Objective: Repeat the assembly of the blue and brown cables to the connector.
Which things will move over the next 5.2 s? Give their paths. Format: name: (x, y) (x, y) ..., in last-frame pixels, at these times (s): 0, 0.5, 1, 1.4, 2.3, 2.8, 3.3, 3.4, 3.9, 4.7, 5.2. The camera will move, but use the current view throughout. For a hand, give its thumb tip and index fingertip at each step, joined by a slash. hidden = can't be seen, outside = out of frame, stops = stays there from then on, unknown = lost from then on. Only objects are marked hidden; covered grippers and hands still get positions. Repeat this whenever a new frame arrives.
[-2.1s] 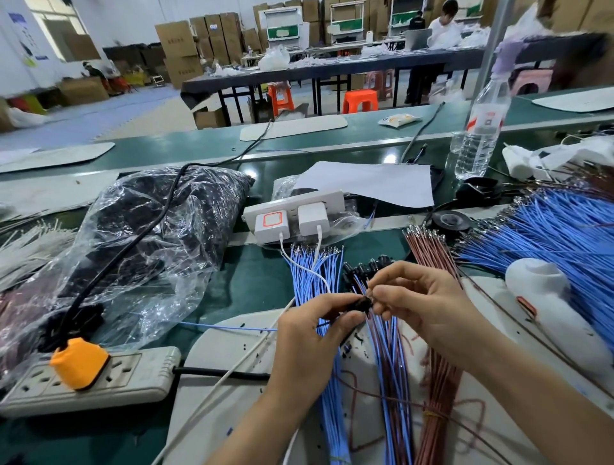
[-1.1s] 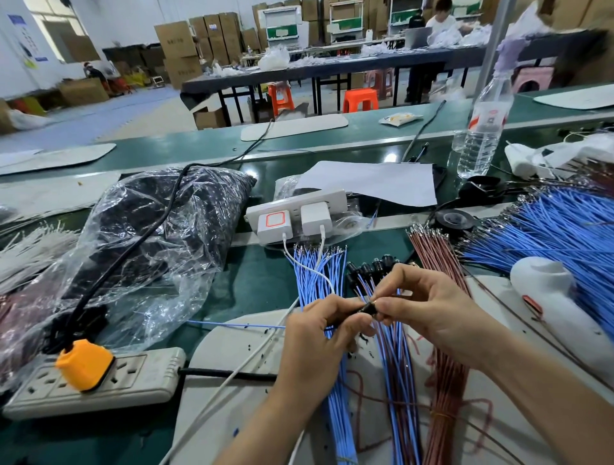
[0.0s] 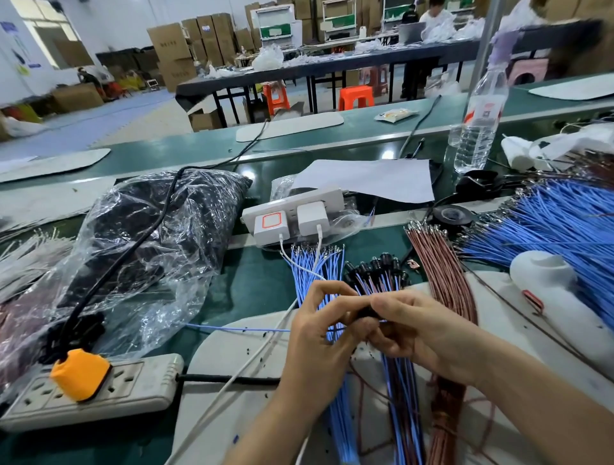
black connector with blue and brown wires: (366, 313) (441, 233) (391, 264) hidden hidden hidden hidden hidden hidden hidden hidden
blue wire: hidden hidden hidden hidden (358, 329) (406, 269) (406, 269) (408, 267) (422, 263) (456, 251) (443, 267)
left hand: (373, 311)/(378, 293) (364, 319)/(382, 296) outside (338, 338)/(337, 327) (364, 348)/(357, 351) (265, 303)/(261, 314) (184, 281)/(189, 276) (191, 279)/(193, 277) (172, 284)/(164, 286) (364, 299)/(365, 279) (366, 301)/(370, 282)
right hand: (377, 302)/(338, 312) (448, 221)/(431, 232) (398, 273)/(402, 236) (355, 318)/(359, 318) (354, 310)/(356, 328) (404, 255)/(395, 266) (397, 258)/(363, 261) (397, 266)/(364, 265) (407, 256)/(374, 270) (437, 246)/(403, 262) (422, 262)/(395, 277)

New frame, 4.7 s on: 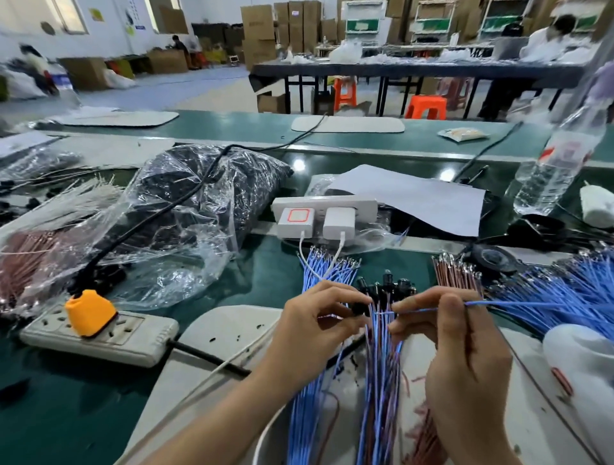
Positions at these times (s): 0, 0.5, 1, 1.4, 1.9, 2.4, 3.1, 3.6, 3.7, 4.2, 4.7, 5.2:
small black connector: (360, 309) (360, 315) (366, 323) (363, 322) (452, 285) (384, 309) (381, 319) (378, 320) (378, 320) (372, 325) (368, 319) (369, 319)
blue wire: (475, 303) (454, 317) (458, 323) (457, 321) (420, 273) (297, 291) (307, 290) (302, 288) stops
left hand: (366, 321)/(372, 301) (366, 323)/(375, 306) (367, 331)/(379, 311) (377, 330)/(351, 324) (284, 274)/(305, 259) (375, 314)/(381, 285) (370, 319)/(378, 312) (367, 317)/(375, 308) (366, 319)/(374, 311) (383, 329)/(383, 294) (375, 325)/(379, 308) (380, 326)/(384, 304)
right hand: (454, 291)/(412, 298) (432, 304)/(398, 311) (413, 304)/(382, 315) (369, 314)/(353, 294) (465, 281)/(485, 278) (373, 310)/(384, 297) (364, 321)/(376, 305) (367, 322)/(371, 303) (365, 322)/(370, 304) (369, 313)/(384, 291) (436, 315)/(458, 332) (425, 295)/(430, 303)

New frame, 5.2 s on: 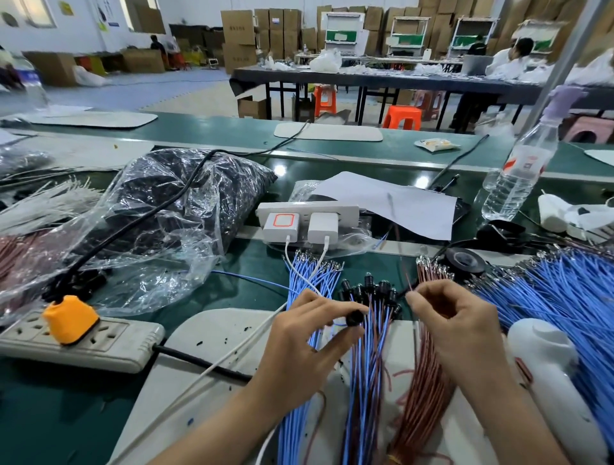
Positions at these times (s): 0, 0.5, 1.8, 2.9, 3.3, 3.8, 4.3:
small black connector: (354, 317) (313, 282) (343, 310) (341, 299) (276, 267) (341, 301) (356, 312)
blue wire: (288, 289) (266, 282) (280, 287) (262, 307) (285, 307) (255, 316) (272, 306)
brown wire: (407, 278) (408, 316) (480, 294) (390, 260) (314, 387) (332, 331) (322, 398)
left hand: (364, 323)/(367, 303) (322, 290)/(332, 284) (346, 317)/(353, 300) (344, 309)/(344, 295) (274, 263)/(287, 257) (346, 309)/(356, 292) (357, 317)/(368, 295)
right hand: (404, 294)/(409, 301) (351, 384)/(345, 379) (470, 274)/(418, 277) (346, 332)/(339, 316) outside (337, 338)/(342, 351) (348, 334)/(350, 332)

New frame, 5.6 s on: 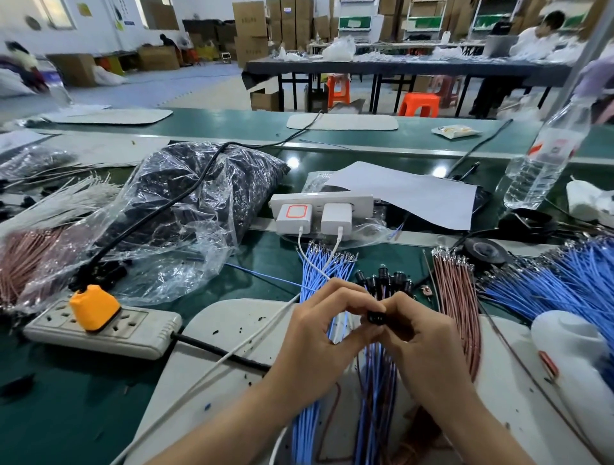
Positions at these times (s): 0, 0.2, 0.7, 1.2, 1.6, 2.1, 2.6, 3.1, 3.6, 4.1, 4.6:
small black connector: (376, 317) (376, 317) (380, 322) (378, 322) (352, 289) (347, 287) (348, 290) (349, 289) (360, 302) (365, 306) (369, 313)
blue wire: (296, 285) (294, 284) (297, 285) (297, 287) (289, 281) (279, 275) (279, 277) (281, 276) (286, 277) (295, 275) (285, 305)
brown wire: (360, 383) (355, 390) (339, 404) (335, 414) (332, 395) hidden hidden hidden (332, 392) (336, 372) (335, 389)
left hand: (381, 319)/(382, 301) (380, 321)/(383, 303) (379, 325)/(382, 308) (382, 324)/(382, 307) (361, 300)/(357, 286) (356, 297)/(353, 283) (358, 299)/(356, 284) (359, 297)/(357, 286) (363, 313)/(369, 296) (364, 314)/(375, 297) (383, 323)/(388, 303)
right hand: (362, 327)/(365, 321) (365, 329)/(366, 321) (367, 328)/(368, 321) (369, 329)/(374, 328) (401, 276)/(388, 262) (356, 238)/(364, 234) (345, 238)/(346, 232) (360, 232)/(357, 227) (380, 286)/(381, 281) (378, 306)/(380, 299) (385, 309)/(382, 311)

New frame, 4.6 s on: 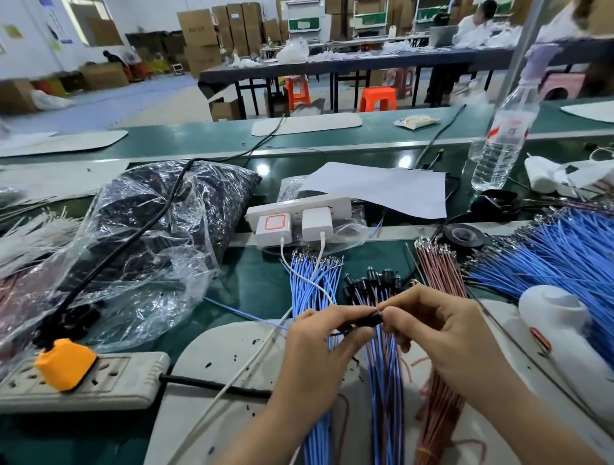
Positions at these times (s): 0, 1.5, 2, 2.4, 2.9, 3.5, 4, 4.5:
small black connector: (367, 320) (382, 333) (384, 338) (385, 339) (386, 343) (394, 344) (389, 334) (373, 321)
blue wire: (280, 327) (285, 328) (286, 329) (286, 329) (286, 330) (289, 332) (291, 328) (294, 310)
left hand: (383, 329)/(385, 308) (383, 339)/(386, 332) (383, 343)/(387, 338) (385, 345)/(388, 338) (383, 351)/(387, 345) (387, 351)/(391, 351) (388, 339)/(390, 338) (371, 328)/(387, 313)
right hand: (382, 314)/(379, 317) (391, 327)/(390, 333) (392, 335)/(391, 338) (397, 343)/(389, 341) (399, 353)/(390, 346) (405, 351)/(385, 335) (395, 336)/(383, 322) (406, 324)/(393, 313)

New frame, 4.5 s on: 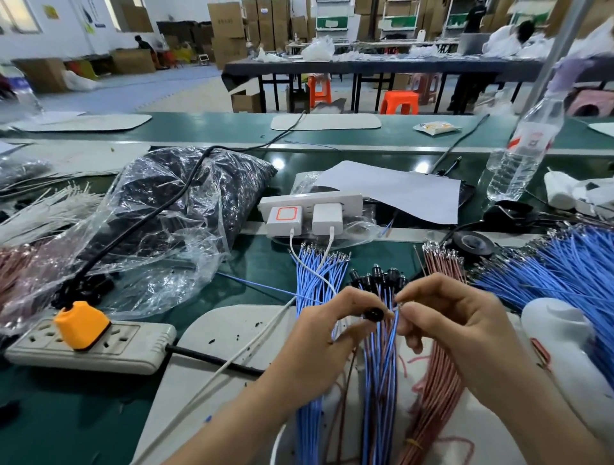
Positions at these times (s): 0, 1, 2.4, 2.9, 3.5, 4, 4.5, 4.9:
small black connector: (373, 314) (374, 325) (383, 336) (385, 323) (480, 263) (480, 275) (377, 274) hidden
blue wire: (297, 295) (285, 317) (286, 328) (287, 326) (388, 303) (434, 379) hidden hidden
brown wire: (346, 388) (339, 394) (340, 396) (341, 396) (386, 307) hidden hidden hidden
left hand: (370, 321)/(387, 306) (373, 331)/(376, 317) (381, 339)/(381, 339) (384, 323)/(398, 315) (373, 321)/(394, 304) outside/(342, 458) (178, 256)/(180, 246) (172, 247)/(186, 230)
right hand: (404, 317)/(392, 306) (388, 322)/(391, 324) (385, 336)/(400, 336) (405, 323)/(349, 319) (504, 258)/(458, 254) (483, 258)/(481, 248) (371, 282)/(386, 239) (334, 318)/(337, 319)

